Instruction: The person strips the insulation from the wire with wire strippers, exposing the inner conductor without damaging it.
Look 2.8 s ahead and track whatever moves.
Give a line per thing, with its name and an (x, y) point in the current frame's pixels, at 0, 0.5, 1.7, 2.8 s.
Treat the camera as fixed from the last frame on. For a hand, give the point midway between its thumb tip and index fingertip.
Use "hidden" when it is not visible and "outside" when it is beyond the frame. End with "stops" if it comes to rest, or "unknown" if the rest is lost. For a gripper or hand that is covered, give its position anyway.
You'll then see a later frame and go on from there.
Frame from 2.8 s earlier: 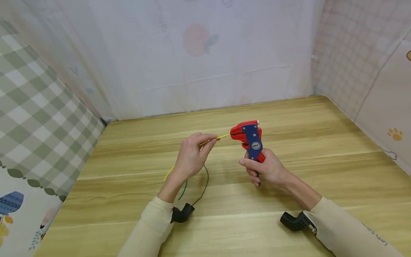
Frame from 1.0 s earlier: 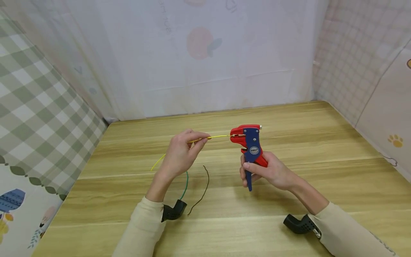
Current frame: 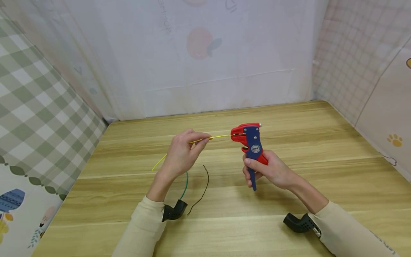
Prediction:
right hand: (249, 164) (254, 160) stops

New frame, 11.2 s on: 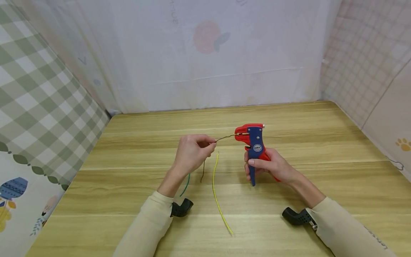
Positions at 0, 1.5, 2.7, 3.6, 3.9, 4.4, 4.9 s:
black wire: (209, 147) (214, 155) stops

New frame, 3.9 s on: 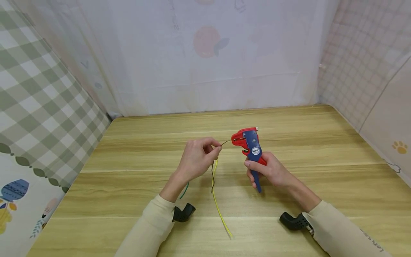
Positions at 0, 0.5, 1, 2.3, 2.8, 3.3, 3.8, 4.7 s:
black wire: (214, 156) (214, 157) (215, 157) (207, 150) (207, 149) (207, 149) (207, 149) (204, 146)
left hand: (225, 150) (224, 151) (225, 152) (218, 148) stops

